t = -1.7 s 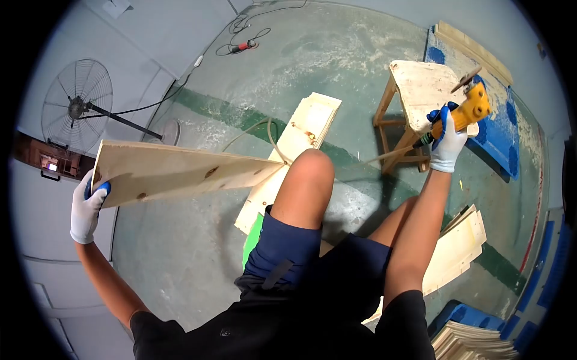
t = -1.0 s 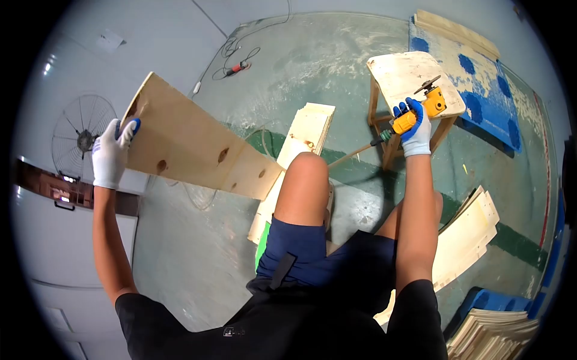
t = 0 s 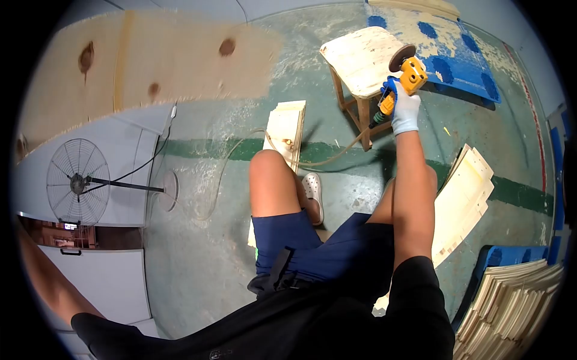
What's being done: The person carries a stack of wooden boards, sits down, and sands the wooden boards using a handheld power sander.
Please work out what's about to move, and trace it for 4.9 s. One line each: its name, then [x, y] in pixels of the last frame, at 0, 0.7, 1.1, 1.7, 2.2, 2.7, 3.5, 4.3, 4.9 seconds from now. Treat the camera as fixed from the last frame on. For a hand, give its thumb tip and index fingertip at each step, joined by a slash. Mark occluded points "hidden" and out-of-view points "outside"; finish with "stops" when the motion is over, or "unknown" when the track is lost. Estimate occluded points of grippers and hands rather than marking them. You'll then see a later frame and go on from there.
long knotted wooden board: [135, 65] [334, 63] [343, 65] [357, 67] [356, 84] [354, 79] stops
yellow handheld power sander: [404, 83] [435, 102] [405, 92] [445, 87] [456, 91] [437, 88] [412, 89] [400, 84] [388, 85]
right hand: [391, 77]/[392, 76] [436, 89]/[429, 87] [402, 86]/[396, 87] [436, 85]/[439, 87] [449, 93]/[451, 96] [431, 93]/[435, 97] [407, 95]/[414, 98] [392, 93]/[401, 97] [383, 95]/[395, 98]

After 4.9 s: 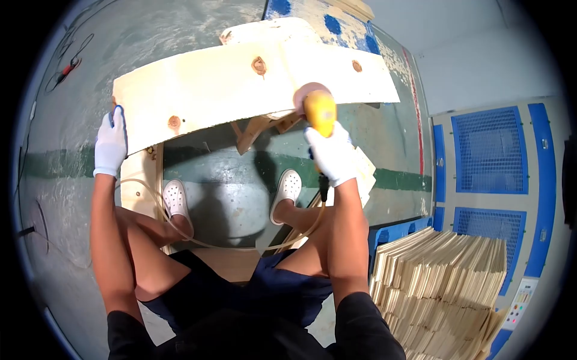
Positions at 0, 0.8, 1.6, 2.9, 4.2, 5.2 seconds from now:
long knotted wooden board: [263, 83] [253, 83] [252, 87] [244, 88] [273, 85] [266, 92]
yellow handheld power sander: [319, 114] [274, 129] [251, 140] [197, 183] [362, 151] [339, 163]
left hand: [122, 120]/[121, 102] [129, 112]/[136, 126] [145, 109]/[141, 145] [153, 117]/[146, 152] [141, 118]/[134, 110] [279, 208]/[290, 179]
right hand: [313, 129]/[321, 130] [274, 146]/[284, 139] [251, 156]/[264, 148] [203, 200]/[213, 187] [360, 142]/[350, 140] [289, 190]/[285, 134]

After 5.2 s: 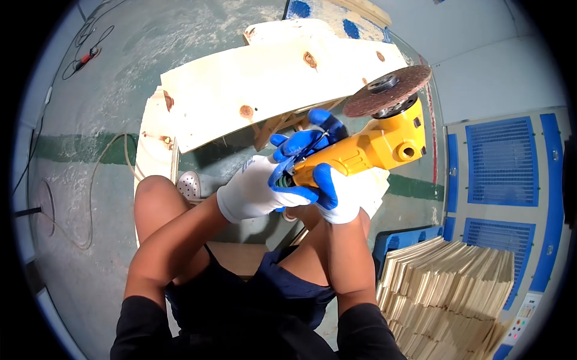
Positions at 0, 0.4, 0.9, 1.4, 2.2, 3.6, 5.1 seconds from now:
long knotted wooden board: [293, 78] [293, 78] [298, 71] [238, 66] [234, 68] [245, 63] [271, 72]
yellow handheld power sander: [370, 144] [364, 133] [386, 128] [393, 132] [386, 138] [354, 120] [332, 106]
left hand: [303, 193]/[317, 163] [286, 149]/[288, 153] [194, 101]/[202, 92] [111, 78]/[123, 73] [110, 76]/[118, 74] [118, 78]/[127, 74] [176, 114]/[173, 93]
right hand: [321, 168]/[317, 116] [341, 140]/[335, 116] [378, 127]/[372, 112] [375, 136]/[374, 128] [369, 144]/[369, 147] [348, 135]/[355, 133] [326, 125]/[338, 118]

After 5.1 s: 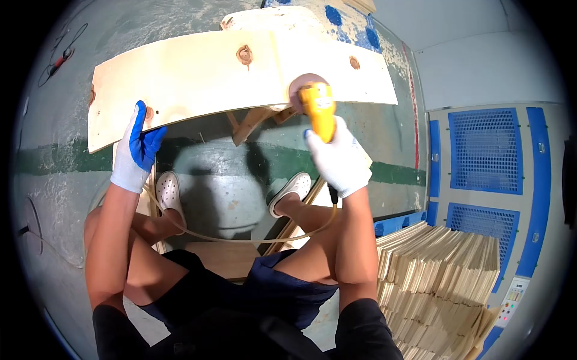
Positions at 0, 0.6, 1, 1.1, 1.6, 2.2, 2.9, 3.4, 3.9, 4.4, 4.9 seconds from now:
long knotted wooden board: [251, 71] [241, 72] [240, 72] [239, 73] [236, 66] [194, 64] [191, 85] [194, 93] [197, 85] stops
yellow handheld power sander: [318, 109] [264, 117] [318, 96] [292, 105] [378, 118] [362, 131] [366, 136] [369, 145] [367, 165] [366, 168] [377, 179]
left hand: [150, 125]/[145, 100] [144, 118]/[151, 106] [154, 126]/[151, 106] [160, 135]/[151, 106] [119, 131]/[110, 106] [63, 105]/[70, 97] [64, 102]/[72, 97] [65, 101]/[75, 95] [63, 102]/[73, 95] [62, 109]/[72, 103] [62, 114]/[71, 108]
right hand: [312, 131]/[325, 121] [269, 141]/[282, 124] [305, 117]/[319, 111] [286, 130]/[299, 120] [364, 126]/[370, 128] [354, 142]/[355, 141] [360, 146]/[359, 144] [364, 153]/[362, 153] [358, 178]/[356, 175] [353, 181]/[357, 175] [365, 177]/[366, 176]

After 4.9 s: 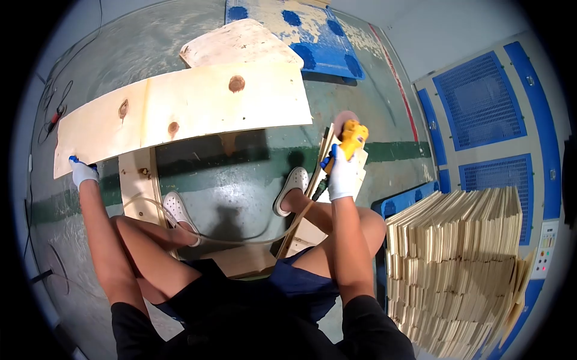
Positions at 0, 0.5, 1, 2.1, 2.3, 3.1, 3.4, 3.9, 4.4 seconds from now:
long knotted wooden board: [179, 105] [197, 95] [199, 94] [176, 97] [178, 98] [185, 82] [87, 109] [212, 53] [245, 58]
yellow handheld power sander: [349, 143] [313, 125] [271, 128] [279, 113] [299, 111] [348, 111] [353, 114] [361, 110] [362, 109]
left hand: [71, 152]/[78, 148] [92, 133]/[102, 125] [115, 138]/[132, 135] [130, 136]/[149, 138] [156, 134]/[173, 136] [133, 123]/[139, 112] unknown
right hand: [335, 145]/[338, 144] [298, 141]/[301, 140] [262, 149]/[269, 141] [270, 131]/[276, 126] [293, 120]/[290, 115] [344, 116]/[341, 104] [345, 119]/[344, 109] [356, 119]/[353, 105] [355, 113]/[353, 105]

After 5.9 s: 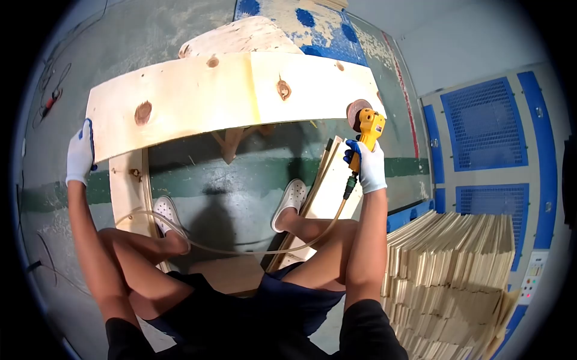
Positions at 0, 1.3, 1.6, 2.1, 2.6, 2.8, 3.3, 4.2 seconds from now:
long knotted wooden board: [236, 90] [238, 85] [238, 85] [237, 87] [235, 86] [233, 87] [225, 95] [214, 98]
yellow handheld power sander: [367, 132] [291, 138] [356, 125] [280, 125] [261, 138] [312, 119] [279, 125] [246, 144]
left hand: [86, 125]/[87, 118] [87, 128]/[88, 113] [87, 129]/[87, 113] [90, 142]/[89, 125] [109, 137]/[115, 154] [113, 140]/[120, 158] [123, 140]/[131, 159] [140, 143]/[135, 175]
right hand: [354, 140]/[356, 136] [292, 157]/[301, 148] [339, 135]/[346, 135] [278, 146]/[291, 136] [265, 159]/[276, 146] [297, 138]/[310, 132] [270, 151]/[284, 140] [239, 174]/[252, 163]

